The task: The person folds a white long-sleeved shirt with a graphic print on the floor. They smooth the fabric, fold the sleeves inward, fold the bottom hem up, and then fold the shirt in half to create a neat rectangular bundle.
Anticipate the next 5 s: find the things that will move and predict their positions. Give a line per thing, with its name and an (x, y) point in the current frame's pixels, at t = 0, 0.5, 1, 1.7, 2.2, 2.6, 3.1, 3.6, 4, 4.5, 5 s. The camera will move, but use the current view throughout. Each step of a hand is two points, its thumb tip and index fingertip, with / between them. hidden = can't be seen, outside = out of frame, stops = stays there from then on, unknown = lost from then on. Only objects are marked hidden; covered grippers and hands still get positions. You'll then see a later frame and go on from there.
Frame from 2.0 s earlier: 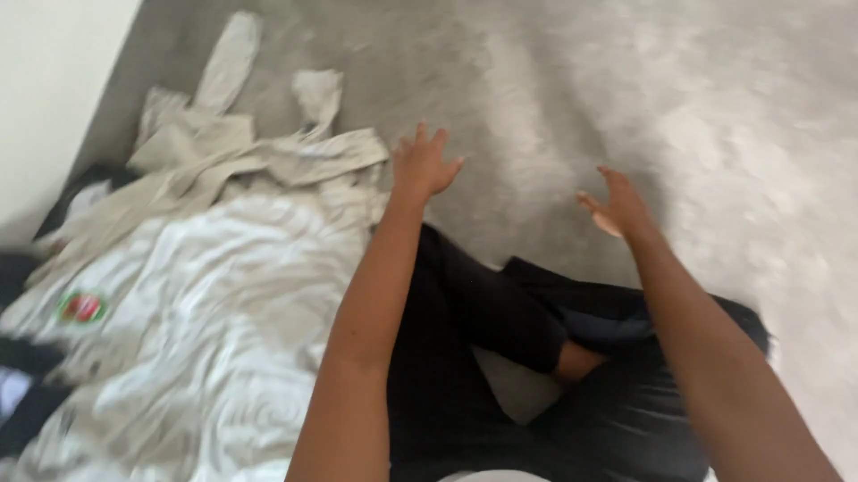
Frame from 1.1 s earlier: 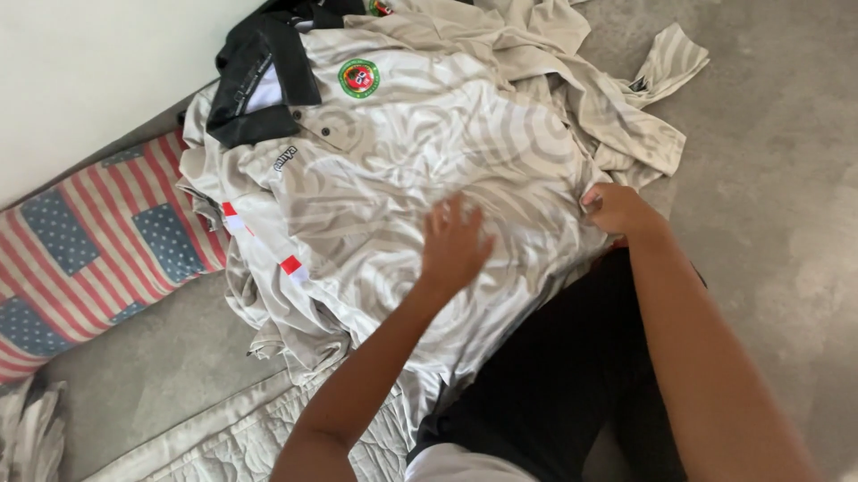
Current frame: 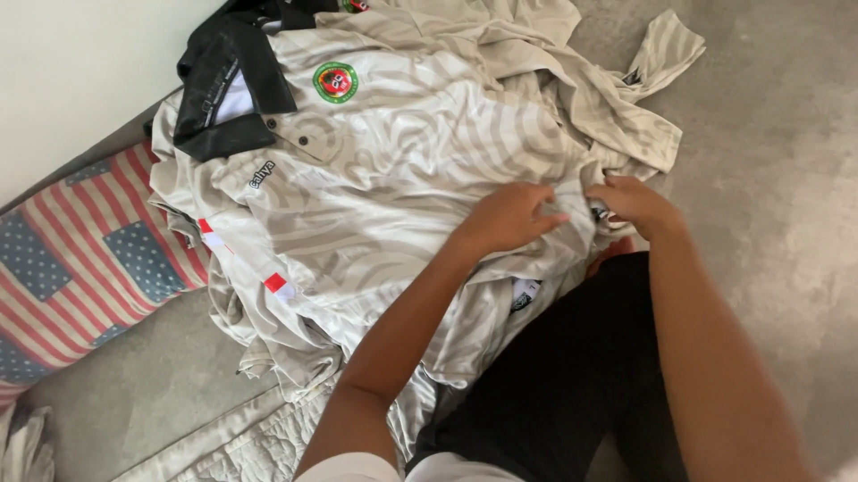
white patterned polo shirt with black collar: (402, 194) (414, 187) (455, 136) (433, 117) (438, 125) (479, 131) (585, 143) outside outside outside (855, 436)
left hand: (565, 223)/(554, 207) (355, 201)/(337, 194) (363, 237)/(351, 183) (275, 173)/(273, 147) (279, 178)/(301, 162) (345, 227)/(366, 186) (452, 204)/(480, 184) (706, 217)/(717, 223) (741, 310)/(766, 313) (729, 326)/(718, 299) (639, 171)/(647, 178)
right hand: (585, 187)/(608, 184) (574, 193)/(586, 189) (644, 156)/(630, 118) (556, 172)/(566, 159) (549, 166)/(552, 162) (595, 138)/(604, 118) (715, 163)/(697, 149) outside outside outside outside

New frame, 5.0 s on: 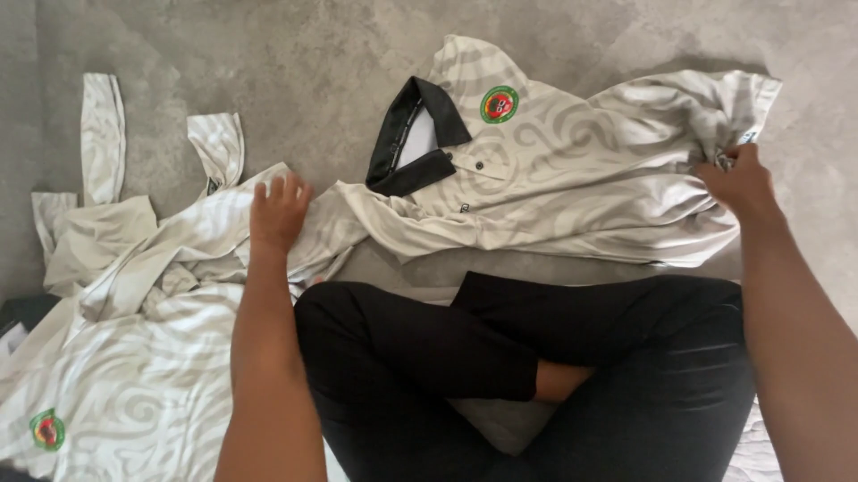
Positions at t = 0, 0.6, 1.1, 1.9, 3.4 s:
white patterned polo shirt with black collar: (576, 167) (573, 167) (578, 162) (589, 163) (573, 143)
left hand: (292, 193)/(301, 189) (316, 125)/(319, 113) (461, 67)/(431, 63) (432, 36)/(426, 50) (438, 19)/(447, 8)
right hand: (694, 167)/(727, 159) (696, 133)/(715, 154) (704, 97)/(728, 63) (474, 158)/(459, 96) (749, 71)/(746, 76)

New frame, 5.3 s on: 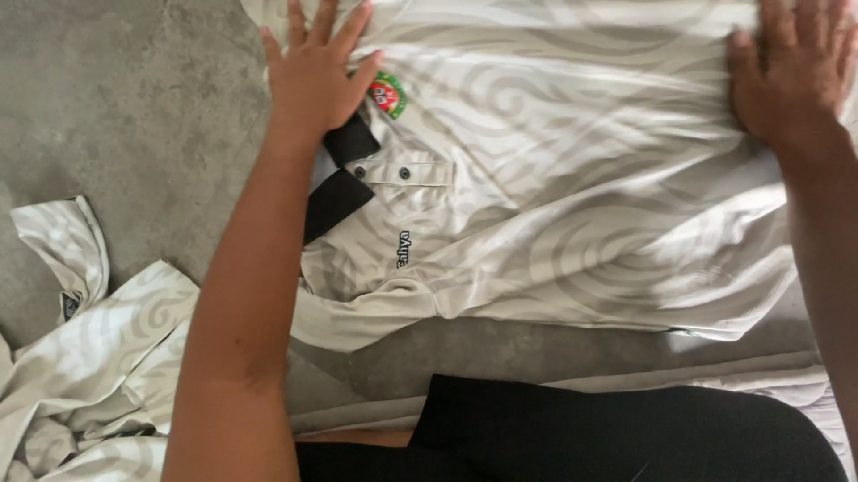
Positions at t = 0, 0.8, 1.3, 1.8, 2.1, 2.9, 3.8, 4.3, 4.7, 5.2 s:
white patterned polo shirt with black collar: (550, 154) (514, 138) (507, 139) (482, 120) (482, 120) (476, 118) (494, 151) (496, 164) (504, 156) (498, 160)
left hand: (377, 55)/(365, 4) (362, 47)/outside (385, 88)/(341, 31) (343, 172)/(316, 121) (297, 293)/(252, 226) (292, 327)/(248, 285) (328, 400)/(297, 345) (315, 333)/(289, 300) (312, 298)/(266, 250) (313, 291)/(253, 254)

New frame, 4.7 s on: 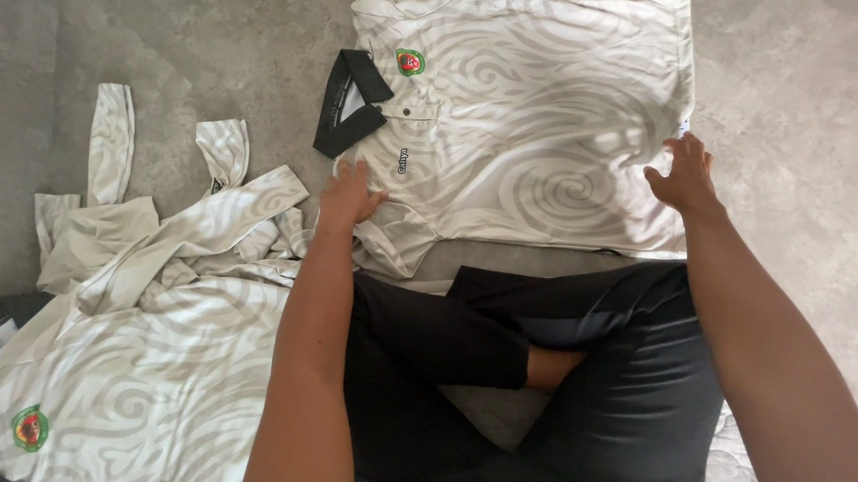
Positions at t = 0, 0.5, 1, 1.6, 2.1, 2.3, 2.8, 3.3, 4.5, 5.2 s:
white patterned polo shirt with black collar: (523, 120) (518, 127) (516, 127) (518, 127) (513, 129) (517, 128) (519, 131) (516, 126) (518, 112) (516, 159)
left hand: (386, 192)/(361, 161) (384, 196)/(347, 169) (374, 242)/(355, 210) (365, 236)/(360, 213) (373, 250)/(365, 232) (370, 255)/(365, 234) (357, 227)/(342, 205) (361, 202)/(361, 192) (381, 195)/(350, 167) (350, 246)/(335, 238)
right hand: (647, 170)/(665, 143) (637, 162)/(676, 138) (632, 200)/(658, 189) (666, 223)/(687, 228) (678, 223)/(703, 218) (693, 227)/(701, 226) (685, 202)/(675, 209) (647, 197)/(655, 184) (671, 168)/(690, 158) (678, 222)/(693, 197)

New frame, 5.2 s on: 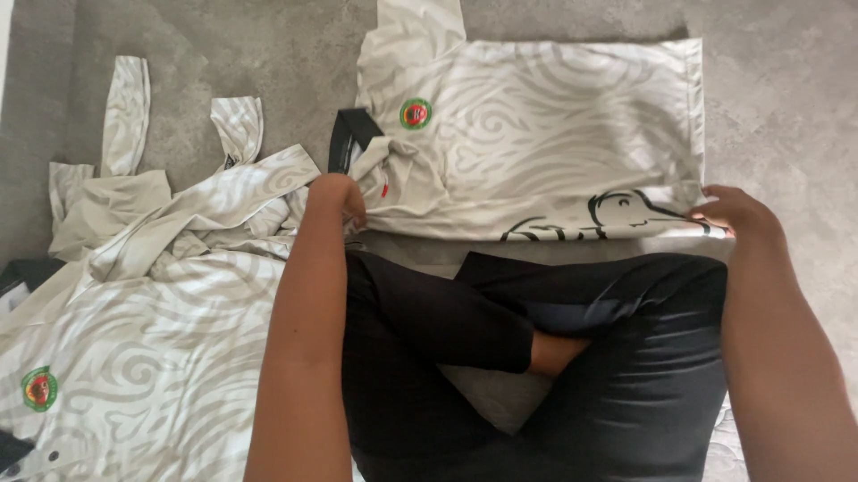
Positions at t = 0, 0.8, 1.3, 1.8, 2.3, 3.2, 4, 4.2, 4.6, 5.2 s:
white patterned polo shirt with black collar: (530, 147) (526, 152) (533, 122) (538, 114) (536, 108) (514, 177) (507, 177) (515, 176) (520, 158) (536, 103)
left hand: (362, 225)/(347, 217) (359, 153)/(349, 155) outside (433, 157)/(402, 159) (370, 79)/(371, 84) (372, 171)/(370, 172) (378, 189)/(371, 173) (367, 182)/(364, 181) (364, 112)/(361, 102) outside
right hand: (689, 215)/(704, 192) (687, 154)/(684, 156) (714, 50)/(723, 39) (679, 89)/(702, 97) (722, 104)/(737, 108) (638, 141)/(639, 109) (634, 150)/(641, 140) (662, 143)/(662, 137) (697, 92)/(713, 80) (690, 17)/outside

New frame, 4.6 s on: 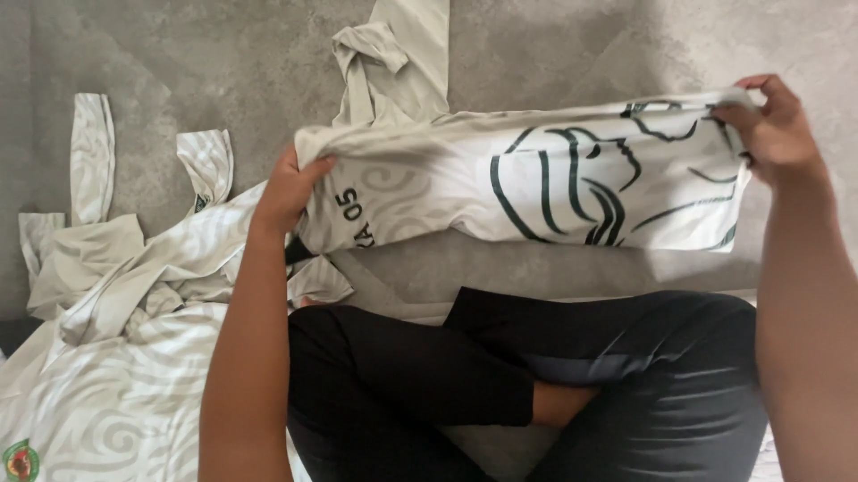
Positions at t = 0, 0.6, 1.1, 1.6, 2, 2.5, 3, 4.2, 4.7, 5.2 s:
white patterned polo shirt with black collar: (516, 174) (533, 107) (525, 100) (522, 88) (521, 92) (503, 129) (508, 139) (509, 125) (522, 146) (513, 154)
left hand: (332, 154)/(329, 140) (363, 0)/outside (278, 173)/(279, 162) (357, 180)/(344, 167) (341, 140)/(328, 124) (326, 138)/(313, 136) (344, 228)/(323, 200) (285, 134)/(289, 149) (326, 199)/(320, 208) (332, 235)/(322, 210)
right hand: (718, 101)/(737, 87) (707, 4)/outside (743, 140)/(752, 129) (687, 189)/(721, 186) (711, 162)/(740, 154) (745, 149)/(756, 155) (678, 209)/(689, 200) (742, 137)/(737, 145) (739, 141)/(731, 144) (715, 159)/(712, 168)

